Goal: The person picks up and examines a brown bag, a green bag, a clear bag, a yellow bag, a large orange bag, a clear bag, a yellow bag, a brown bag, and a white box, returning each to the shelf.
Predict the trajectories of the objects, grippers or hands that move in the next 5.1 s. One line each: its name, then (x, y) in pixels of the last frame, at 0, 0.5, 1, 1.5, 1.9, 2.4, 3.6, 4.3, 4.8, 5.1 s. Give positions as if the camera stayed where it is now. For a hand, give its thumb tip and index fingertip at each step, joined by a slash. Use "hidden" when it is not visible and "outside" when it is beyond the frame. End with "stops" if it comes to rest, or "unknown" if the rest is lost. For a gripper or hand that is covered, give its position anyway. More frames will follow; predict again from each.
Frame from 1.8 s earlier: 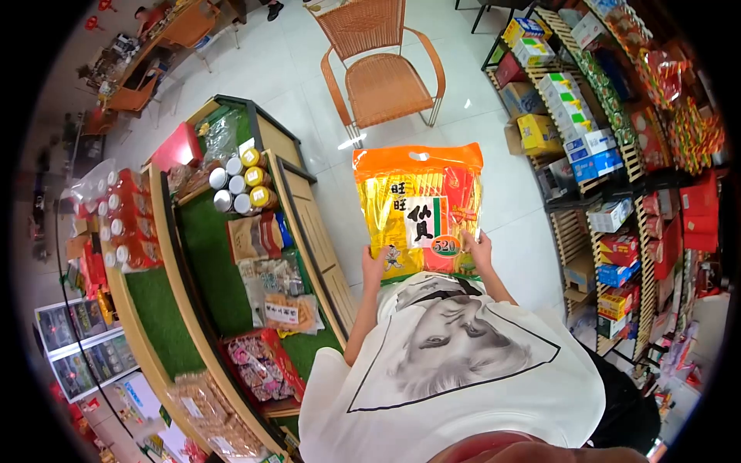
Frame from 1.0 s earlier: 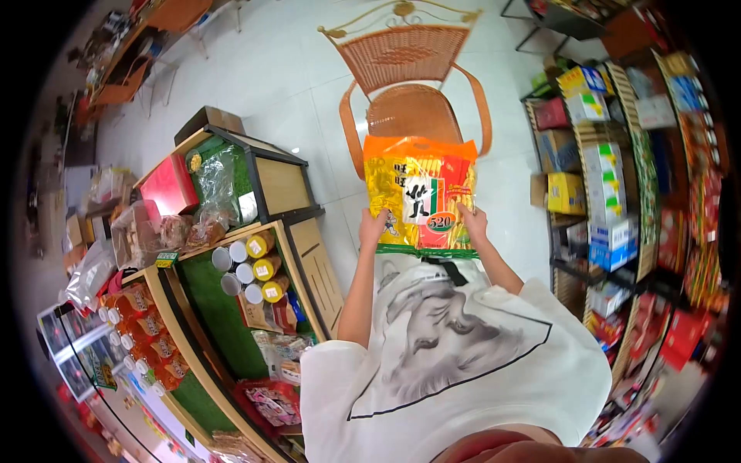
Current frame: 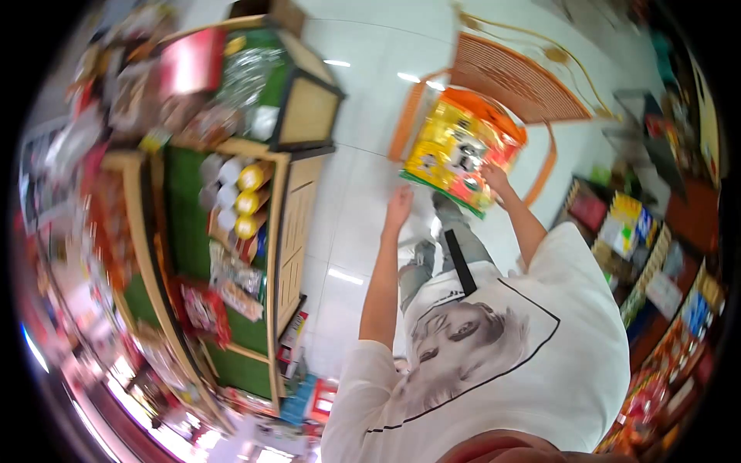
yellow rice cracker bag: (464, 148) (460, 165) stops
large orange rice cracker bag with red top: hidden (253, 400) (253, 400) (253, 400) (253, 400) (253, 400) (253, 400) (251, 405) (265, 416) (291, 421)
left hand: (411, 193)/(408, 187) (363, 352)/(364, 350) (353, 361)/(355, 357) (332, 392)/(334, 388) (353, 399)/(357, 396) (310, 415)/(311, 411) (262, 410)/(262, 410) (256, 416)/(259, 412) (265, 425)/(266, 422) (280, 426)/(282, 426)
right hand: (481, 168)/(482, 163) (356, 286)/(359, 283) (335, 291)/(337, 288) (286, 343)/(289, 340) (283, 333)/(285, 330) (284, 384)/(286, 381) (258, 404)/(259, 399) (255, 412)/(256, 404) (276, 429)/(279, 422) (307, 437)/(312, 430)

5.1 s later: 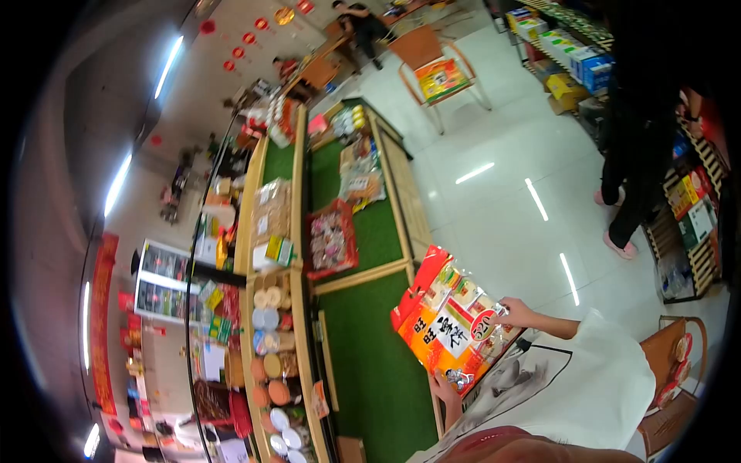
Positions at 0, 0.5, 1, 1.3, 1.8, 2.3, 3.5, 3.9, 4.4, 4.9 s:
large orange rice cracker bag with red top: (454, 325) (502, 245) (464, 192) (455, 175) (441, 116) (440, 92) (433, 70) (441, 83) (433, 73) (429, 76)
left hand: (436, 370)/(441, 374) (468, 285)/(469, 290) (433, 227)/(436, 233) (426, 205)/(427, 213) (416, 130)/(417, 138) (413, 102)/(415, 106) (415, 68)/(414, 73) (427, 82)/(422, 85) (413, 71)/(414, 75) (417, 117)/(417, 122)
right hand: (492, 322)/(499, 310) (547, 259)/(555, 256) (497, 195)/(507, 195) (482, 171)/(491, 172) (464, 103)/(471, 105) (452, 78)/(459, 82) (438, 56)/(444, 58) (450, 70)/(455, 70) (436, 62)/(439, 64) (409, 83)/(412, 85)

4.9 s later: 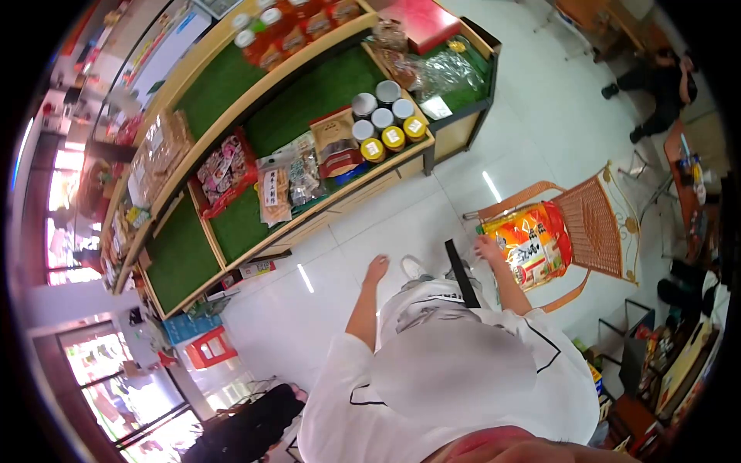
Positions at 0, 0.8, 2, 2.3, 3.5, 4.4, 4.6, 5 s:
left hand: (388, 259)/(386, 255) (353, 294)/(355, 292) (381, 167)/(371, 136) (375, 171)/(373, 136) (377, 170)/(371, 133) (382, 152)/(376, 132) (383, 143)/(369, 121) (385, 145)/(366, 125)
right hand: (475, 239)/(476, 239) (431, 234)/(434, 235) (392, 125)/(417, 107) (393, 129)/(416, 107) (394, 140)/(417, 107) stops

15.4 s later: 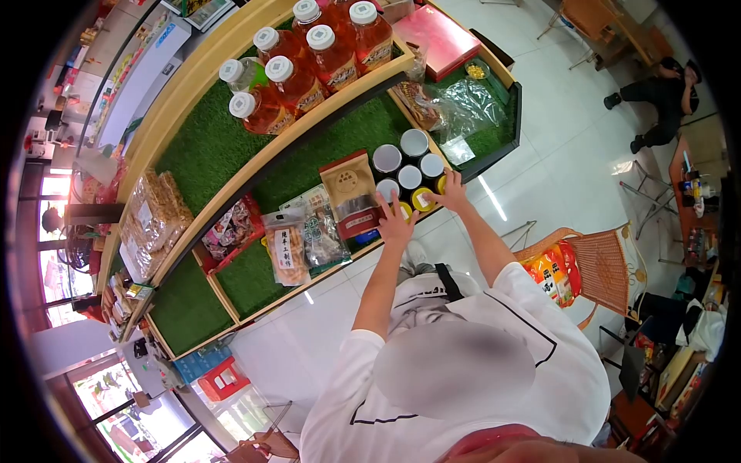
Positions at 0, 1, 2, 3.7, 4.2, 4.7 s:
left hand: (416, 213)/(393, 191) (371, 189)/(375, 200) (375, 181)/(379, 191) stops
right hand: (425, 196)/(448, 167) (455, 172)/(465, 181) (455, 169)/(459, 176) stops

